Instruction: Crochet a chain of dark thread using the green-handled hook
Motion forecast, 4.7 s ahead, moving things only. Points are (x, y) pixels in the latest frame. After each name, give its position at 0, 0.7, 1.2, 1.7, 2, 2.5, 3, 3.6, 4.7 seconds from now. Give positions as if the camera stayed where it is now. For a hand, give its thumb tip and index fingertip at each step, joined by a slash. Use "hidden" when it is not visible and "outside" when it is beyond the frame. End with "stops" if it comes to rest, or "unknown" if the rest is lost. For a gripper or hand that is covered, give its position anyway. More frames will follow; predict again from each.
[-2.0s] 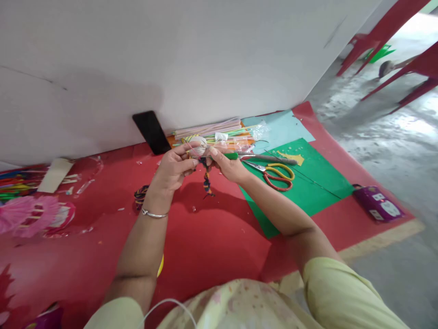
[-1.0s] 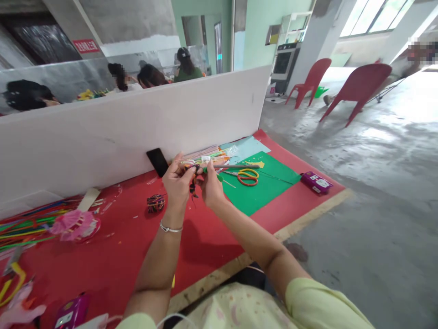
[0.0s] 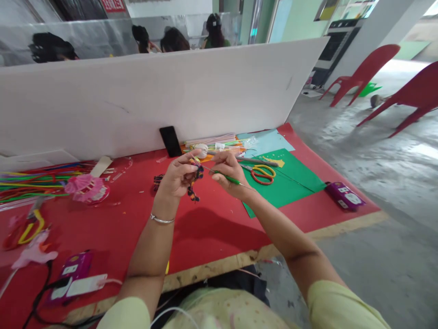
green-handled crochet hook: (231, 179) (231, 181) (230, 185) (231, 185) (236, 179) (217, 168) (214, 158) (211, 155) (208, 157)
dark multicolored crochet chain: (194, 183) (203, 173) (197, 181) (197, 186) (201, 182) (194, 167) (187, 174) (189, 166) (188, 168)
left hand: (198, 168)/(200, 152) (205, 171)/(204, 154) (201, 173)/(204, 156) (202, 178)/(208, 164) (201, 180)/(209, 168) (197, 163)/(190, 150) (190, 159)/(181, 146) (189, 162)/(183, 150) (187, 161)/(184, 149)
right hand: (213, 179)/(208, 174) (212, 182)/(209, 175) (210, 186)/(210, 179) (213, 189)/(213, 184) (215, 183)/(215, 186) (201, 157)/(196, 168) (197, 148)/(194, 161) (195, 143)/(195, 160) (196, 143)/(195, 161)

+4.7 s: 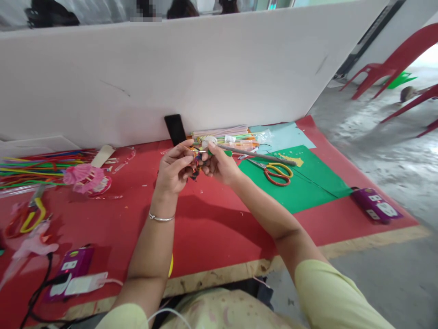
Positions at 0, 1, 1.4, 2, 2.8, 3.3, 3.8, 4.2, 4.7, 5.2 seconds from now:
green-handled crochet hook: (220, 153) (229, 153) (231, 153) (234, 149) (257, 151) (258, 152) (258, 153) (258, 152) (256, 153) (251, 152)
dark multicolored crochet chain: (196, 165) (202, 165) (202, 164) (206, 164) (232, 160) (231, 160) stops
left hand: (196, 157)/(192, 143) (203, 161)/(194, 141) (200, 163)/(193, 140) (205, 161)/(197, 142) (229, 157)/(228, 135) (235, 157)/(225, 136) (231, 155)/(221, 133) (232, 155)/(221, 132) (229, 154)/(218, 132) (234, 155)/(226, 137)
right hand: (207, 136)/(204, 157) (211, 139)/(207, 160) (213, 142)/(208, 160) (213, 134)/(213, 154) (242, 139)/(238, 155) (243, 141)/(239, 157) (245, 137)/(238, 155) (245, 138)/(238, 154) (242, 141)/(236, 157) (250, 141)/(238, 156)

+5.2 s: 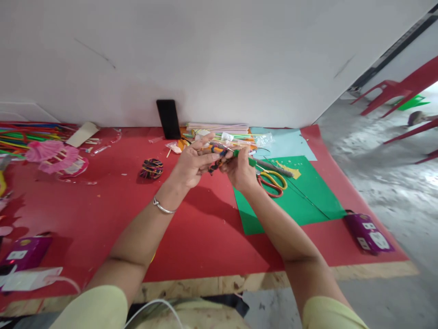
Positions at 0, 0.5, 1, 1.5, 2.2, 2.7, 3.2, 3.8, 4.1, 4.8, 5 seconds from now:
green-handled crochet hook: (243, 157) (238, 162) (249, 161) (242, 175) (235, 174) (247, 164) (240, 157) (240, 163) (237, 160) (232, 156) (232, 157)
dark multicolored crochet chain: (217, 160) (220, 170) (221, 172) (216, 155) (211, 155) (212, 166) (215, 163) (212, 164) (215, 163) (216, 158) (215, 159)
left hand: (222, 158)/(219, 135) (217, 166)/(223, 144) (216, 167)/(222, 146) (216, 158)/(213, 135) (209, 157)/(209, 141) (208, 163)/(214, 149) (216, 153)/(212, 132) (216, 153)/(214, 135) (217, 154)/(213, 134) (218, 152)/(211, 130) (216, 156)/(217, 138)
right hand: (243, 144)/(228, 158) (228, 149)/(229, 166) (229, 156)/(224, 169) (225, 161)/(219, 163) (218, 168)/(213, 162) (226, 158)/(219, 169) (237, 139)/(219, 157) (234, 148)/(217, 158) unknown

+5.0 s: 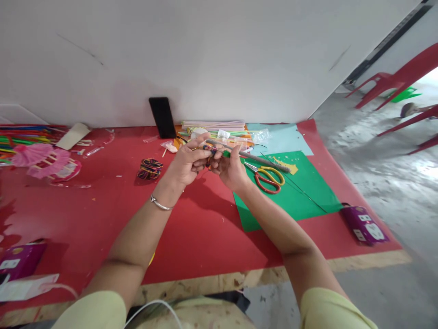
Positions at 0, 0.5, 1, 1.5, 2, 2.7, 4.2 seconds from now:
green-handled crochet hook: (229, 154) (237, 159) (238, 162) (237, 163) (238, 159) (227, 153) (236, 159)
dark multicolored crochet chain: (211, 157) (205, 169) (200, 171) (201, 173) (210, 165) (210, 158) (204, 171)
left hand: (212, 154)/(213, 135) (204, 160)/(212, 144) (201, 162)/(211, 146) (200, 162)/(211, 147) (205, 159)/(210, 143) (213, 152)/(211, 135) (208, 156)/(212, 143)
right hand: (240, 138)/(217, 159) (228, 160)/(215, 165) (225, 162)/(214, 169) (223, 164)/(213, 168) (227, 150)/(214, 161) (237, 136)/(219, 158) (227, 158)/(215, 164)

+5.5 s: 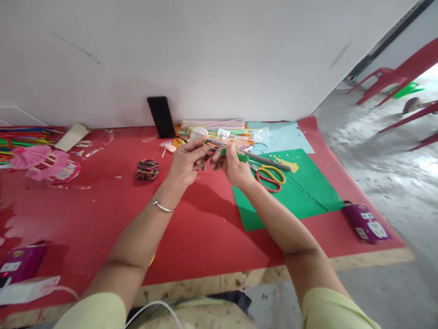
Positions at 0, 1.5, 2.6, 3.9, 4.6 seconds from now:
green-handled crochet hook: (235, 155) (244, 156) (236, 154) (241, 158) (225, 175)
dark multicolored crochet chain: (207, 158) (222, 172) (215, 170) (210, 169) (205, 165)
left hand: (214, 151)/(210, 140) (218, 167)/(224, 156) (214, 157)/(213, 144) (215, 159)/(214, 151) (207, 155)/(212, 149)
right hand: (232, 140)/(216, 160) (223, 153)/(225, 171) (226, 135)/(219, 152) (220, 150)/(218, 164) (210, 162)/(206, 163)

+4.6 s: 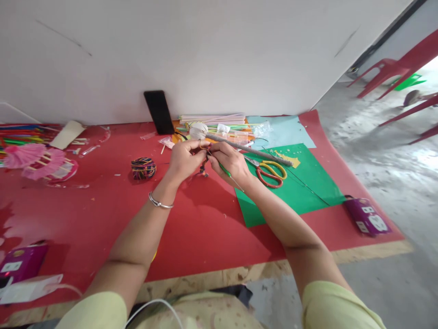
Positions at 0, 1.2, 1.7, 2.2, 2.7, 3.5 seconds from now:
left hand: (207, 151)/(212, 145) (203, 151)/(213, 130) (207, 152)/(206, 123) (208, 150)/(204, 122) (208, 162)/(215, 137) (206, 162)/(212, 141)
right hand: (210, 158)/(207, 160) (211, 161)/(208, 164) (215, 155)/(212, 160) (211, 157)/(212, 159) (208, 176)/(208, 165) (209, 166)/(206, 165)

